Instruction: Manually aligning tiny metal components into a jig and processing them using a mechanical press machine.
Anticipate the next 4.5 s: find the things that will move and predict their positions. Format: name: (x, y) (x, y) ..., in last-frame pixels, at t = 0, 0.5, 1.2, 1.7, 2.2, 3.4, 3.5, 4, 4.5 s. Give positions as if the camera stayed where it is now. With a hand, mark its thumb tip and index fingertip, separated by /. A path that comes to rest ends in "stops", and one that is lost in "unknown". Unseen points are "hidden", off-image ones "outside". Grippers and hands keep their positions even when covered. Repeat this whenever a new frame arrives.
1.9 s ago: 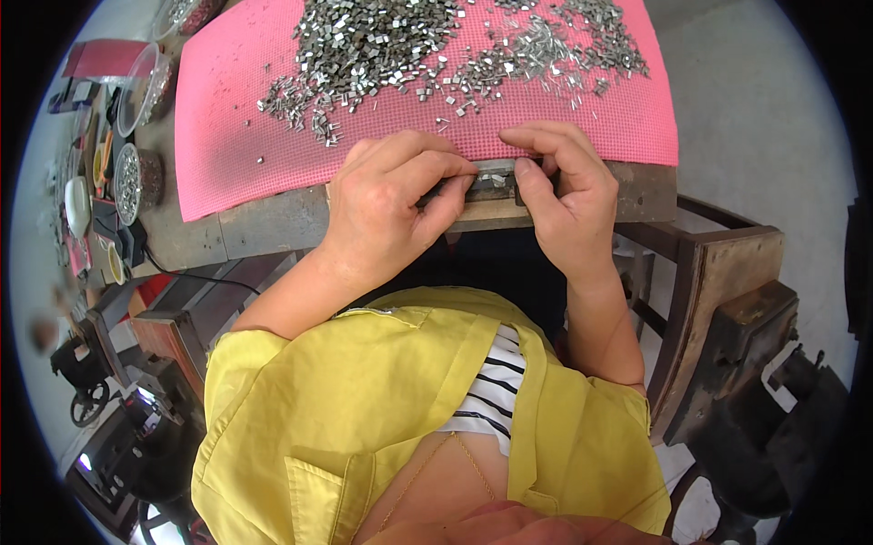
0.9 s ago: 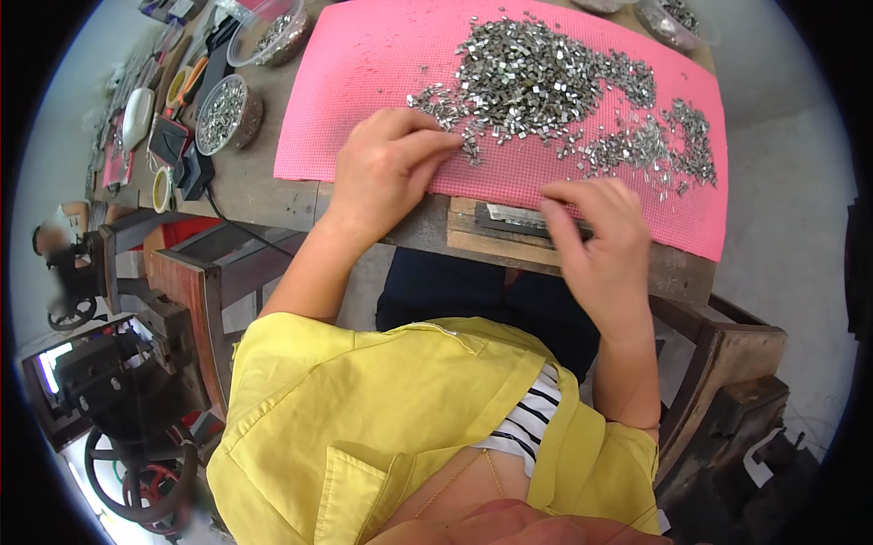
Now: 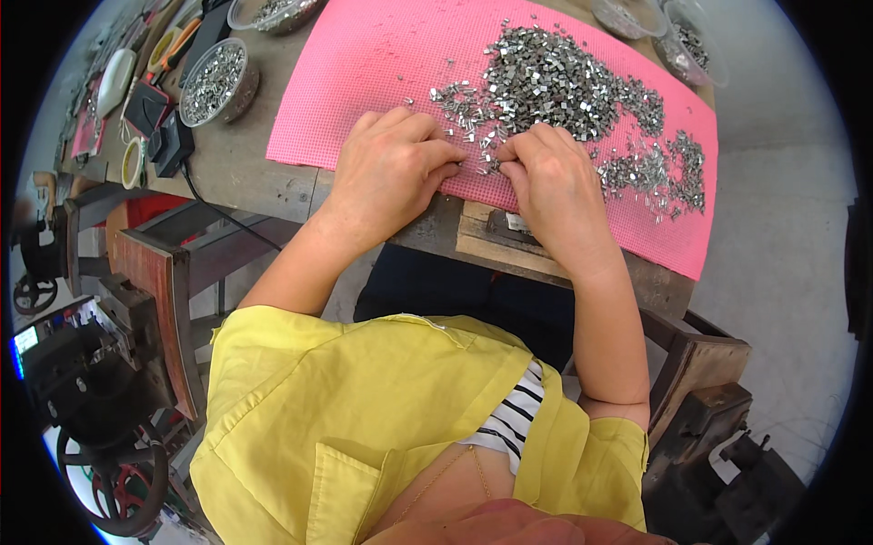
left hand: (446, 168)/(454, 156) (451, 162)/(453, 156) (512, 229)/(517, 221) (504, 232)/(516, 224) (480, 191)/(487, 175) (472, 170)/(464, 160) (469, 169)/(464, 160) (458, 182)/(456, 174) (498, 210)/(503, 199)
right hand: (507, 166)/(506, 158) (516, 165)/(517, 157) (598, 242)/(600, 230) (613, 254)/(613, 245) (584, 249)/(584, 239) (545, 249)/(540, 218) (547, 239)/(540, 214) (512, 168)/(504, 163) (568, 238)/(575, 228)

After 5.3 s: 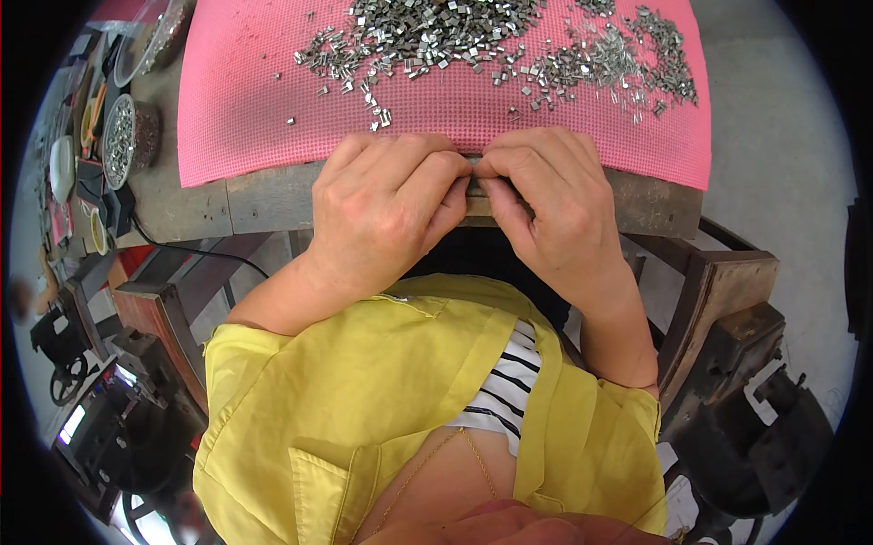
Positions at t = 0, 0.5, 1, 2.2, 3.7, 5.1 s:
left hand: (441, 178)/(452, 167) (455, 187)/(471, 166) (455, 195)/(469, 170) (350, 142)/(355, 126) (464, 175)/(472, 168) (359, 131)/(368, 110)
right hand: (494, 179)/(494, 168) (515, 163)/(505, 141) (510, 148)/(494, 128) (423, 107)/(417, 104) (573, 156)/(581, 142) (517, 187)/(508, 173)

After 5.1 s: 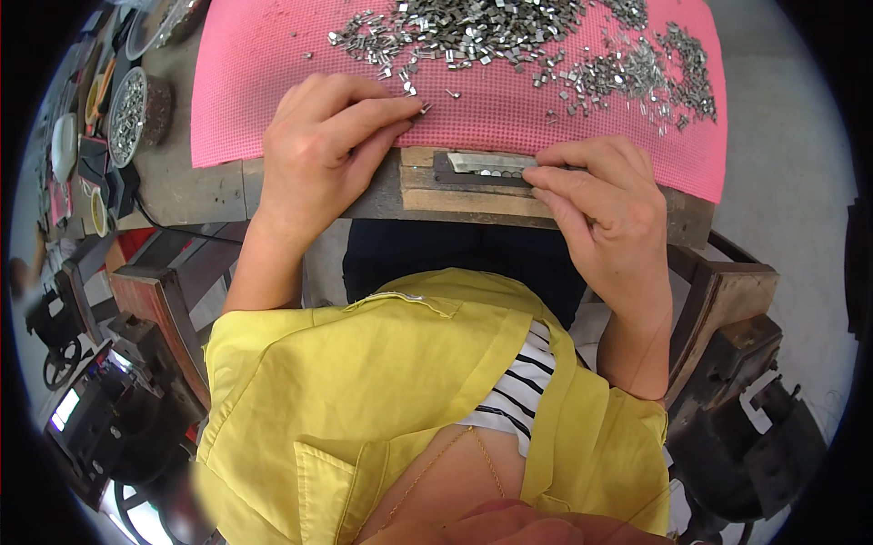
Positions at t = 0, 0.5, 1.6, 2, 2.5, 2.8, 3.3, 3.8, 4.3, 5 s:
left hand: (391, 118)/(405, 98) (387, 121)/(384, 112) (383, 123)/(380, 117) (447, 140)/(455, 127) (510, 170)/(519, 158) (513, 173)/(528, 166) (517, 170)/(526, 165) (512, 176)/(528, 173) (373, 92)/(382, 58) (405, 108)/(412, 96)
right hand: (549, 188)/(543, 174) (446, 119)/(452, 115) (593, 168)/(585, 152) (569, 182)/(575, 158) (570, 188)/(558, 160) (624, 171)/(632, 134) (660, 180)/(670, 158) (673, 182)/(683, 163) (676, 155)/(675, 139) (636, 185)/(645, 178)

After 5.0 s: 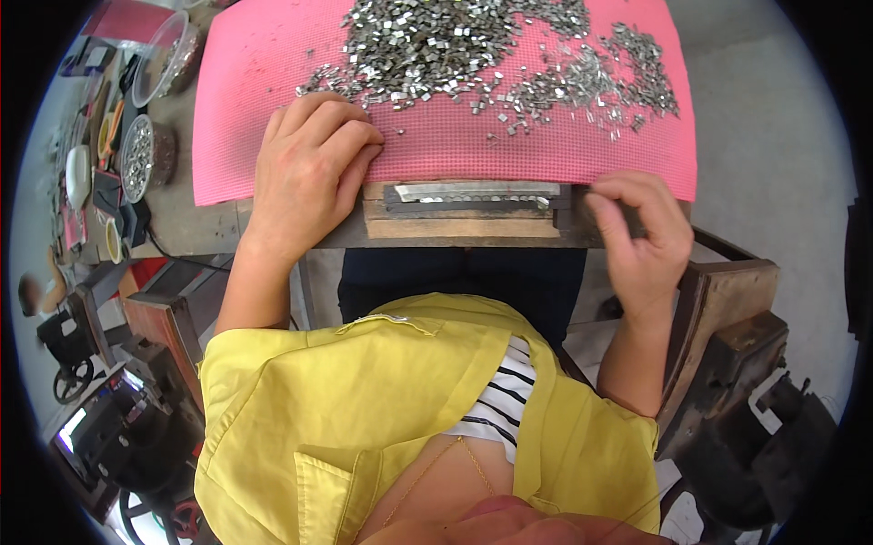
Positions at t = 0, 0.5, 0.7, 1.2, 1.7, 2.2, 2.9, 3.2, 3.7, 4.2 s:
left hand: (366, 149)/(370, 138) (384, 141)/(394, 129) (393, 143)/(387, 138) (428, 164)/(427, 158) (486, 199)/(492, 190) (481, 201)/(491, 191) (526, 134)/(531, 116) (553, 115)/(544, 104) (551, 118)/(551, 108) (537, 109)/(545, 99)
right hand: (594, 195)/(600, 186) (547, 203)/(547, 192) (543, 204)/(542, 191) (540, 207)/(537, 190) (540, 225)/(540, 180) (550, 217)/(555, 188) (619, 168)/(611, 128) (619, 180)/(618, 158) (621, 157)/(631, 145) (616, 132)/(620, 122)

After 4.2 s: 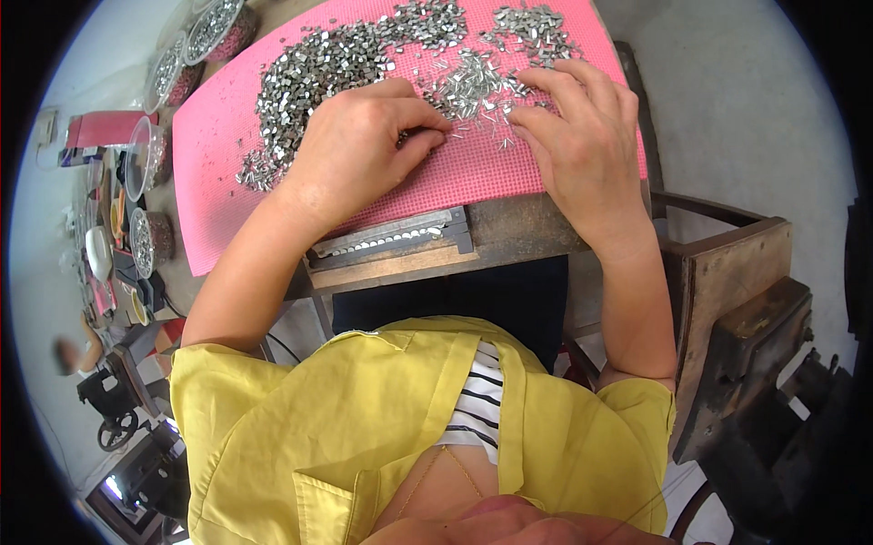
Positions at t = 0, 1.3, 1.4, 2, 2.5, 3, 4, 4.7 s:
dark rectangular metal jig: (391, 238) (391, 238) (391, 238) (391, 238) (391, 238) (391, 238) (391, 246) (638, 466)
left hand: (428, 135)/(435, 122) (372, 223)/(374, 216) (378, 224)/(374, 215) (406, 238)/(401, 226) (410, 235)/(406, 224) (398, 248)/(408, 229) (407, 247)/(406, 206) (611, 417)/(672, 424)
right hand: (524, 126)/(522, 115) (452, 230)/(443, 221) (450, 230)/(442, 219) (452, 235)/(437, 217) (455, 226)/(447, 212) (450, 231)/(442, 219) (460, 252)/(454, 202) (619, 458)/(607, 393)

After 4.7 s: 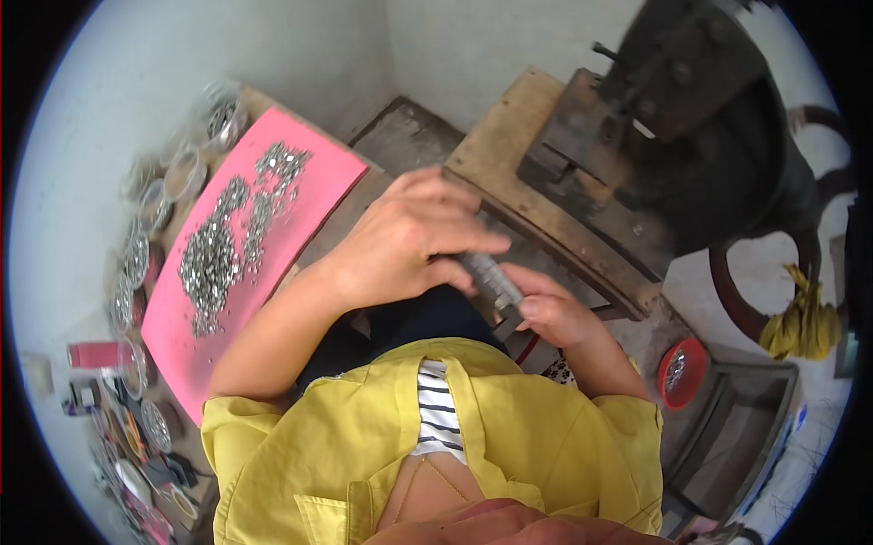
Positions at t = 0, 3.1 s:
dark rectangular metal jig: (488, 279) (590, 130)
left hand: (462, 286)/(498, 238) (586, 169)/(569, 90)

